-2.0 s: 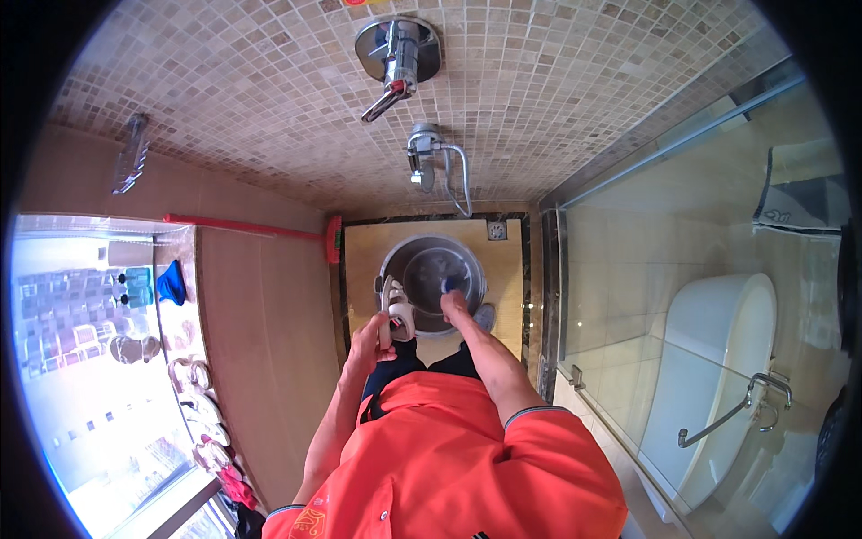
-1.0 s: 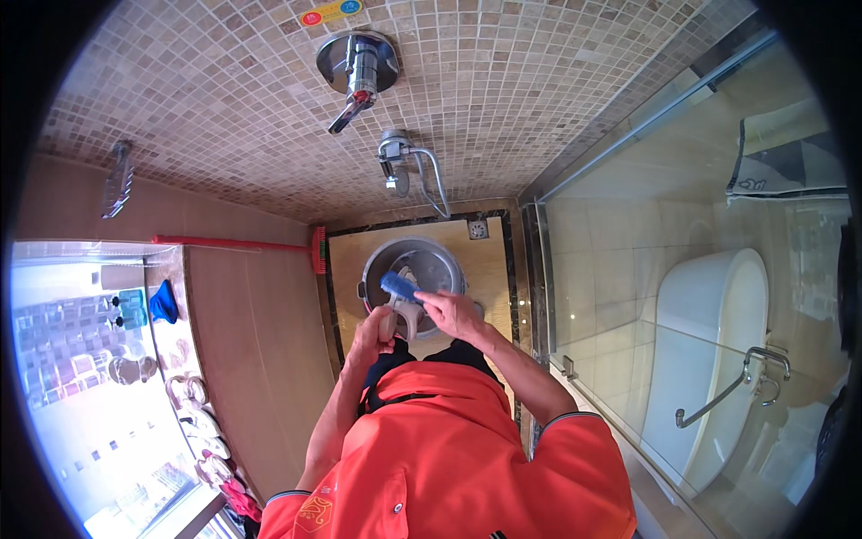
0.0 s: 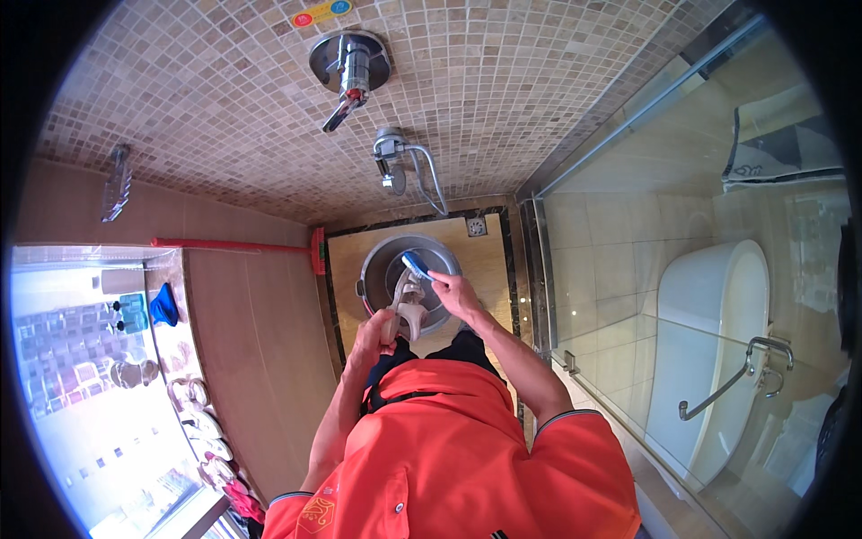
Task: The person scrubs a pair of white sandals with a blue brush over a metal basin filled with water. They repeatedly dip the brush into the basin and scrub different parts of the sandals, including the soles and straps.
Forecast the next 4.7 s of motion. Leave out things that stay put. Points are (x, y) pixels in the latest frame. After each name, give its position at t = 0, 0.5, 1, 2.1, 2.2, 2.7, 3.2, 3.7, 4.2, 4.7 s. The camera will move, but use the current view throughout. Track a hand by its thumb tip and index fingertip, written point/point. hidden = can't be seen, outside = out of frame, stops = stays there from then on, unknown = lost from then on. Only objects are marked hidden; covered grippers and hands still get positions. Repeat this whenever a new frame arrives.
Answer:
blue scrub brush: (419, 268) (429, 275) (399, 279) (430, 285) (431, 288) (434, 276) (400, 283) (411, 269) (430, 278) (419, 253)
left hand: (386, 311)/(396, 324) (383, 309)/(396, 322) (379, 302)/(393, 314) (370, 312)/(386, 320) (370, 314)/(386, 322) (375, 313)/(388, 326) (376, 309)/(387, 323) (380, 311)/(389, 325) (367, 312)/(384, 324) (375, 308)/(388, 311)
right hand: (435, 283)/(429, 272) (442, 281)/(435, 274) (423, 300)/(414, 287) (441, 288)/(433, 283) (442, 291)/(434, 288) (450, 285)/(442, 277) (425, 305)/(415, 291) (430, 287)/(423, 277) (444, 284)/(434, 278) (435, 272)/(430, 258)

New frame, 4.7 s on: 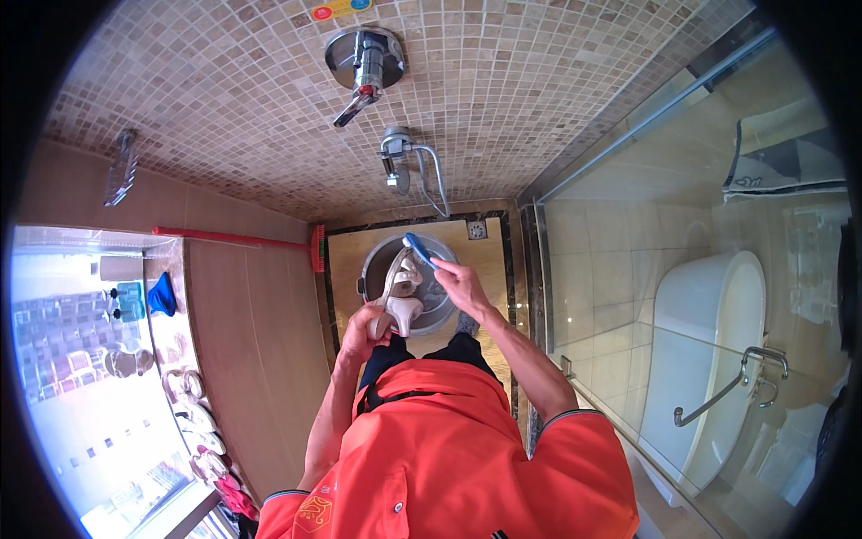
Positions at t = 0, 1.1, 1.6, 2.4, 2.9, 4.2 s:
white sandal: (400, 294) (388, 291) (385, 293) (381, 293) (378, 293) (373, 301)
blue scrub brush: (422, 252) (378, 305) (371, 307) (370, 302) (367, 312) (371, 287)
left hand: (376, 305)/(388, 309) (361, 299)/(375, 306) (359, 301)/(372, 304) (357, 297)/(372, 296) (358, 303)/(366, 306) (357, 299)/(374, 298)
right hand: (437, 272)/(432, 258) (401, 321)/(392, 307) (395, 325)/(386, 311) (392, 321)/(383, 306) (393, 327)/(383, 313) (392, 310)/(385, 294)

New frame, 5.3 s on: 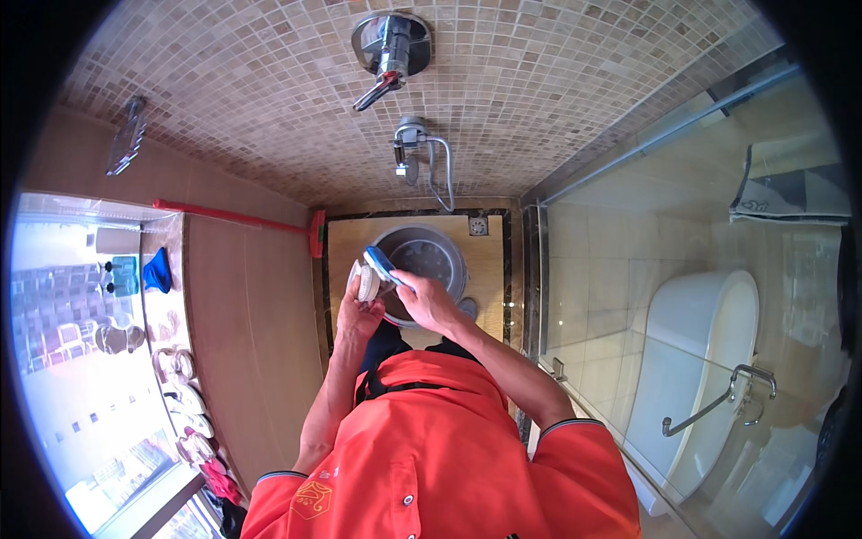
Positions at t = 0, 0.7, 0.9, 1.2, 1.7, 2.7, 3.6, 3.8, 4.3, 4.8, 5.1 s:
white sandal: (368, 280) (386, 269) (381, 270) (371, 285) (353, 289) (353, 272) (348, 276) (356, 280) (352, 268) (366, 267) (362, 271)
left hand: (357, 278)/(369, 279) (366, 271)/(377, 270) (361, 273)/(370, 273) (364, 276)/(374, 276) (326, 273)/(350, 277) (341, 260)/(356, 261) (347, 263)/(351, 259) (352, 264)/(357, 260) (351, 273)/(338, 264) (371, 279)/(344, 268) (368, 282)/(360, 262)
right hand: (402, 289)/(396, 270) (401, 318)/(391, 293) (393, 310)/(382, 284) (400, 313)/(391, 288) (397, 312)/(391, 291) (405, 296)/(400, 276) (398, 314)/(388, 291) (394, 310)/(383, 287) (389, 307)/(380, 285) (393, 284)/(386, 267) (400, 307)/(392, 284)

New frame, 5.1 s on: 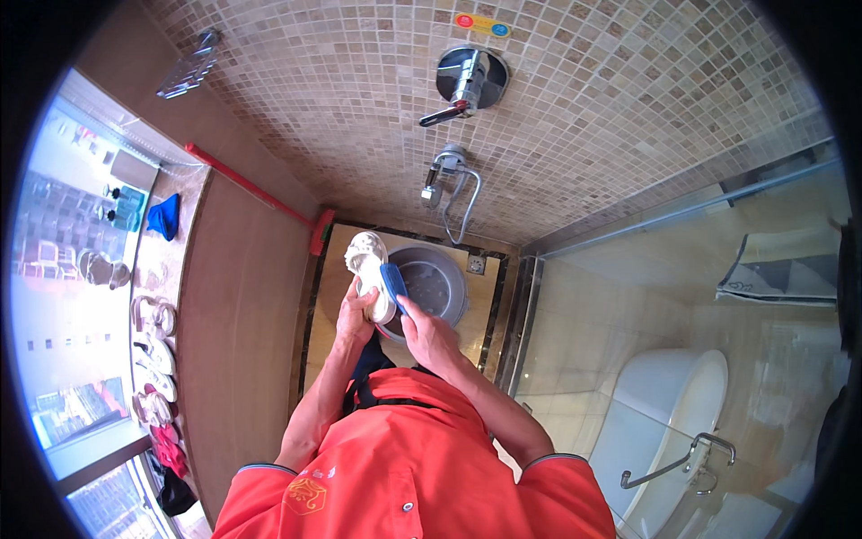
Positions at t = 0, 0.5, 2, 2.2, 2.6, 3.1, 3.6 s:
white sandal: (370, 276) (389, 286) (391, 285) (383, 280) (367, 275) (362, 276) (354, 284)
blue scrub brush: (395, 286) (413, 243) (422, 256) (411, 269) (397, 295) (396, 297) (380, 307)
left hand: (375, 288)/(369, 268) (392, 313)/(379, 270) (391, 308)/(382, 270) (388, 300)/(380, 271) (375, 290)/(367, 267) (369, 284)/(368, 269) (359, 280)/(364, 276)
right hand: (405, 318)/(403, 295) (425, 265)/(419, 247) (431, 284)/(429, 266) (416, 298)/(417, 275) (406, 320)/(403, 300) (404, 325)/(401, 303) (394, 343)/(389, 316)

